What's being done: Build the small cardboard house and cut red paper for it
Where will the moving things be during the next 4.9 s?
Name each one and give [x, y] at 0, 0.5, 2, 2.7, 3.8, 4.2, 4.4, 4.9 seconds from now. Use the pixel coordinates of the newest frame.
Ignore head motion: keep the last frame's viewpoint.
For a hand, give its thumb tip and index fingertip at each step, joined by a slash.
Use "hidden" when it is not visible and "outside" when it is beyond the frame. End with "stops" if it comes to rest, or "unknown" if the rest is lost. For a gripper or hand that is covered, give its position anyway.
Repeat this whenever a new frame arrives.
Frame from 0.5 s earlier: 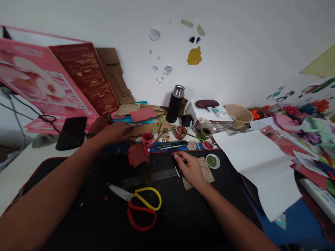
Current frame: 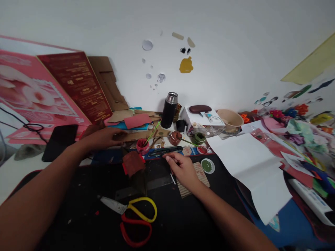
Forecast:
red paper piece: [138, 121] [138, 120] [125, 121] [147, 141] [150, 151] [149, 154] [146, 160] [145, 167]
left hand: [126, 142]/[127, 135] [128, 130]/[130, 123] [123, 133]/[115, 113] [140, 155]/[136, 134] [144, 168]/[141, 144] [122, 153]/[125, 142] [128, 157]/[129, 157] [134, 172]/[132, 170]
right hand: [167, 157]/[163, 157] [169, 150]/[164, 152] [166, 155]/[161, 155] [169, 143]/[167, 153] [166, 154]/[165, 160] [169, 153]/[166, 157] [166, 156]/[165, 160] [164, 158]/[164, 162]

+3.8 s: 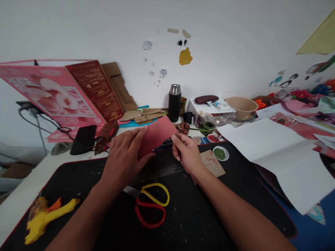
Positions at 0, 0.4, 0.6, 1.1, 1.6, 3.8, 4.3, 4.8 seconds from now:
red paper piece: [157, 135] [156, 138] [154, 143] [153, 148] [153, 143] [156, 142] stops
left hand: [153, 151]/[147, 127] [131, 134]/[134, 128] [136, 138]/[138, 142] [142, 150]/[141, 152] [143, 147]/[142, 149] unknown
right hand: [172, 135]/[173, 143] [174, 133]/[173, 140] [171, 136]/[172, 143] [170, 138]/[171, 145] [165, 141]/[167, 148] [166, 140]/[166, 146] [166, 140]/[167, 147] [168, 139]/[169, 147]

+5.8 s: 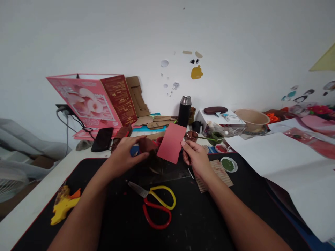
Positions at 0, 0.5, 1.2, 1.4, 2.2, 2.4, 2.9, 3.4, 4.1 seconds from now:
red paper piece: [172, 144] [173, 143] [174, 141] [174, 142] [171, 144] [171, 145] [170, 147] [169, 149] [168, 150]
small cardboard house with brown roof: [149, 151] [142, 131] [146, 128] [142, 129] [140, 136] [140, 136] [135, 137] stops
left hand: [147, 152]/[147, 136] [142, 127]/[132, 120] [147, 125]/[141, 118] [143, 127]/[139, 117] [138, 136]/[142, 126] [139, 137]/[142, 127] [131, 138]/[139, 126] [131, 140]/[141, 126] [129, 132]/[136, 121]
right hand: [181, 140]/[183, 150] [183, 140]/[182, 148] [185, 140]/[183, 146] [184, 139]/[182, 146] [181, 142]/[180, 149] [180, 143]/[179, 149] [179, 144]/[178, 151] [177, 145]/[178, 152] [176, 146]/[176, 153]

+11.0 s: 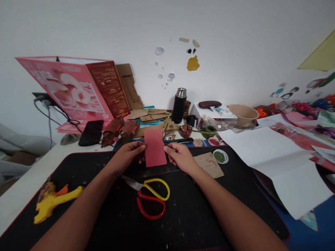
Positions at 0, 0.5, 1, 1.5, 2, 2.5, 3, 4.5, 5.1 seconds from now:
red paper piece: [155, 147] [155, 147] [155, 147] [155, 148] [155, 148] [155, 148] [156, 151] [157, 160] [156, 159]
left hand: [150, 146]/[148, 151] [149, 146]/[147, 151] [149, 146]/[146, 150] [149, 147]/[147, 151] [149, 147]/[147, 151] [150, 147]/[147, 152] [148, 145]/[145, 152] [153, 160]/[144, 168] [150, 160]/[144, 168]
right hand: [163, 146]/[166, 154] [163, 146]/[166, 153] [164, 145]/[168, 152] [163, 146]/[167, 153] [164, 146]/[166, 153] [164, 146]/[167, 153] [163, 148]/[168, 155] [165, 153]/[164, 155] [164, 154]/[161, 153]

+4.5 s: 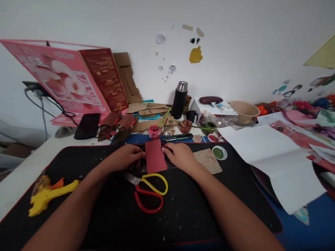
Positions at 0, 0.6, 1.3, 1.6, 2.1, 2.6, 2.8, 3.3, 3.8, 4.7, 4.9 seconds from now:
thin green paintbrush: [198, 127] [198, 127] [198, 127] [198, 127] [198, 127] [198, 127] [198, 127] [198, 127] [200, 127] [200, 117] [203, 117]
left hand: [151, 156]/[142, 163] [149, 155]/[142, 163] [147, 155]/[139, 164] [147, 155]/[139, 165] [147, 154]/[139, 163] [145, 149]/[137, 158] [145, 147]/[141, 153] [141, 137]/[136, 148] [142, 138]/[139, 147] stops
right hand: [163, 149]/[163, 150] [162, 149]/[160, 149] [162, 150]/[161, 150] [161, 150]/[159, 150] [161, 151]/[159, 149] [163, 146]/[160, 147] [163, 146]/[161, 147] [171, 136]/[167, 141] [201, 130]/[199, 132] [200, 111]/[196, 120] [203, 109]/[198, 118]

